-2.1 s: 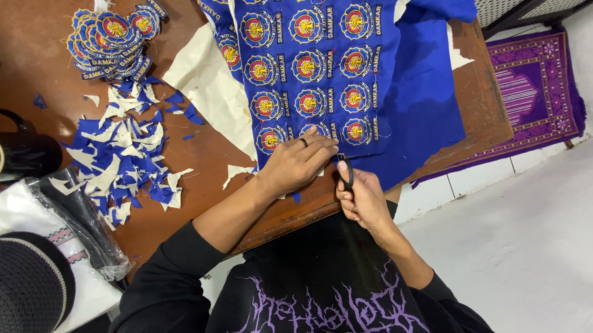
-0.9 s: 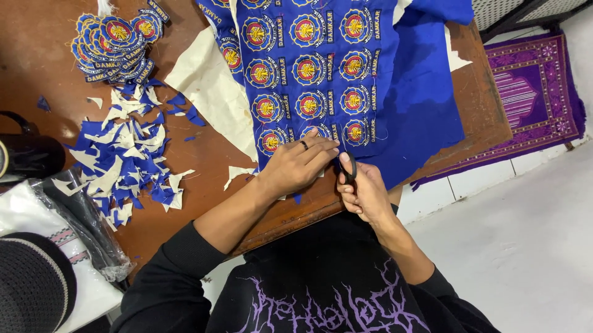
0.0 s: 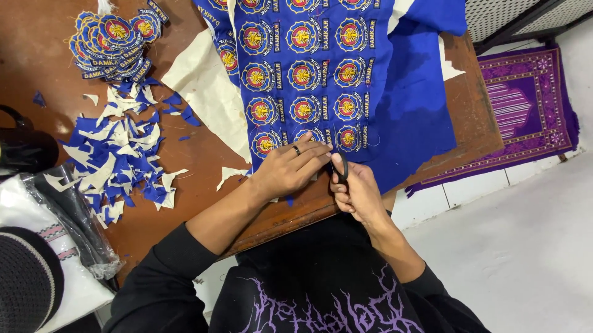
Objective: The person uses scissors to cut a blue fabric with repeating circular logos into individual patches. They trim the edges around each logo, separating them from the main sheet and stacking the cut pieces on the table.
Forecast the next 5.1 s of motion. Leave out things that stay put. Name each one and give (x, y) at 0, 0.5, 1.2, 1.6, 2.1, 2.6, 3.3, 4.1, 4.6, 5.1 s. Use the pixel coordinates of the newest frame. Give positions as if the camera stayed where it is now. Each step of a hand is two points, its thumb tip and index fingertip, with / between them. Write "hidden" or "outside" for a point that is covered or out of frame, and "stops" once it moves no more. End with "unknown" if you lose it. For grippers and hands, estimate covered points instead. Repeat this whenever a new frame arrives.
black-handled scissors: (340, 160) (340, 156) (343, 155) (344, 152) (346, 149) (344, 146) (342, 142) (341, 139) (341, 135) (345, 131)
left hand: (326, 162)/(331, 157) (324, 170)/(330, 159) (323, 165)/(328, 161) (324, 164)/(328, 161) (323, 164)/(329, 162) (323, 165)/(329, 162) (323, 167)/(329, 164) (323, 169)/(328, 167) (324, 173)/(328, 171) (320, 176)/(328, 173)
right hand: (332, 156)/(334, 180) (335, 150)/(334, 175) (338, 152)/(338, 176) (338, 149)/(337, 173) (342, 145)/(341, 170) (338, 141)/(338, 162) (337, 136)/(339, 160) (336, 132)/(339, 157) (336, 129)/(341, 155) (339, 125)/(342, 151)

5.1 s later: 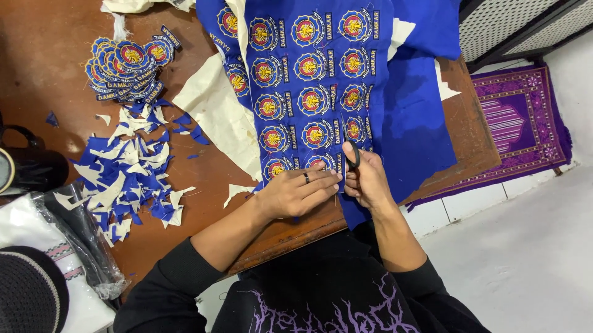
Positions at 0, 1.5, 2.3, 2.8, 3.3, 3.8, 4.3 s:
left hand: (330, 192)/(336, 189) (324, 208)/(337, 202) (372, 89)/(372, 78) (354, 73)/(354, 54) (336, 64)/(339, 32) (332, 64)/(338, 34) (329, 95)/(325, 91)

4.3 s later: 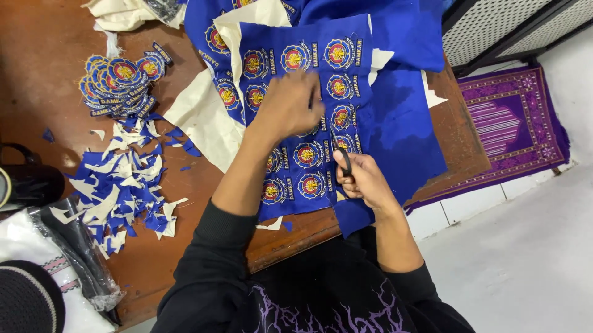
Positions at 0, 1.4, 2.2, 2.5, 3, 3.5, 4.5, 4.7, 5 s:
black-handled scissors: (341, 153) (331, 151) (330, 145) (329, 144) (331, 140) (331, 137) (332, 132) stops
left hand: (316, 104)/(312, 102) (326, 137)/(319, 140) stops
right hand: (336, 152)/(342, 175) (330, 153)/(330, 174) (324, 145)/(328, 168) (330, 145)/(329, 167) (328, 142)/(329, 162) (325, 136)/(328, 160) (324, 131)/(328, 155) stops

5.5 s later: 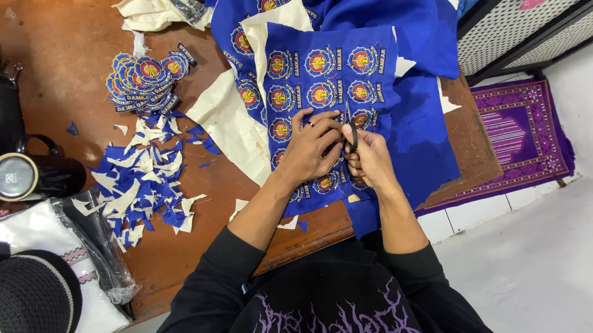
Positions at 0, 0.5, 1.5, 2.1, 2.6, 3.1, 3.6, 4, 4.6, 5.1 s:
black-handled scissors: (352, 127) (353, 124) (354, 117) (351, 116) (353, 113) (358, 105) (358, 105) (357, 118) (350, 119) (352, 107)
blue fabric sheet with round logos: (322, 123) (321, 123) (322, 124) (322, 124) (322, 124) (322, 124) (325, 127) (332, 136) (329, 132) (324, 120)
left hand: (342, 142)/(339, 144) (343, 141)/(339, 145) (342, 142)/(338, 146) (342, 143)/(337, 147) (342, 142)/(338, 146) (343, 143)/(338, 148) (343, 146)/(336, 150) (352, 149)/(340, 147) (358, 41)/(357, 36) (354, 30)/(351, 29)
right hand: (345, 125)/(347, 150) (346, 121)/(347, 147) (347, 113)/(346, 139) (346, 113)/(346, 139) (346, 109)/(347, 133) (352, 103)/(351, 129) (355, 105)/(349, 129) (350, 117)/(351, 142) (354, 118)/(352, 134) (344, 108)/(347, 128)

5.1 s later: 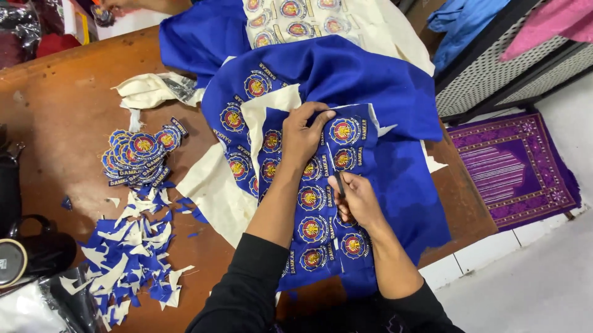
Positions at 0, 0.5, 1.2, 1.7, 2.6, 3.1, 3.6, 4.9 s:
left hand: (334, 110)/(331, 108) (327, 106)/(327, 105) (331, 108)/(329, 108) (327, 107)/(327, 109) (323, 138)/(323, 131) (327, 136)/(327, 128) (322, 124)/(325, 127) (322, 121)/(322, 124)
right hand: (329, 178)/(334, 196) (328, 178)/(333, 195) (329, 175)/(334, 192) (329, 176)/(334, 192) (337, 191)/(342, 198) (339, 187)/(348, 201) (333, 179)/(345, 194) (335, 172)/(342, 185)

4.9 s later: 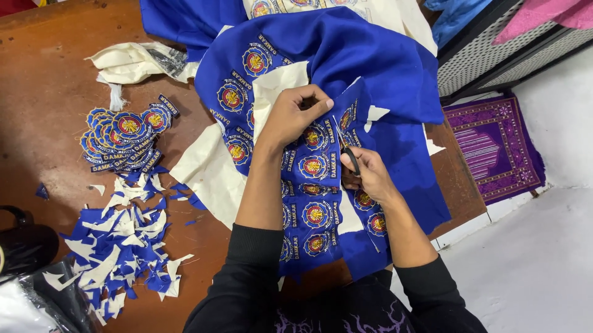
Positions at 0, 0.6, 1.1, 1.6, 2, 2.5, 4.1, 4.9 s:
black-handled scissors: (347, 152) (347, 149) (349, 145) (350, 142) (353, 138) (363, 147) (416, 173) (344, 147)
blue fabric sheet with round logos: (311, 181) (312, 181) (312, 181) (314, 181) (314, 181) (311, 181) hidden (302, 190)
narrow blue fabric strip with logos: hidden hidden hidden hidden (365, 183) (365, 183) hidden (212, 226)
left hand: (333, 103)/(332, 106) (334, 101)/(335, 103) (331, 105)/(332, 98) (333, 108)/(317, 92) (336, 108)/(316, 97) (333, 103)/(312, 95) unknown
right hand: (341, 156)/(348, 170) (342, 153)/(348, 168) (342, 148)/(346, 167) (343, 144)/(350, 165) (349, 140)/(351, 160) (361, 149)/(362, 169) (412, 178)/(387, 186) (340, 156)/(337, 155)

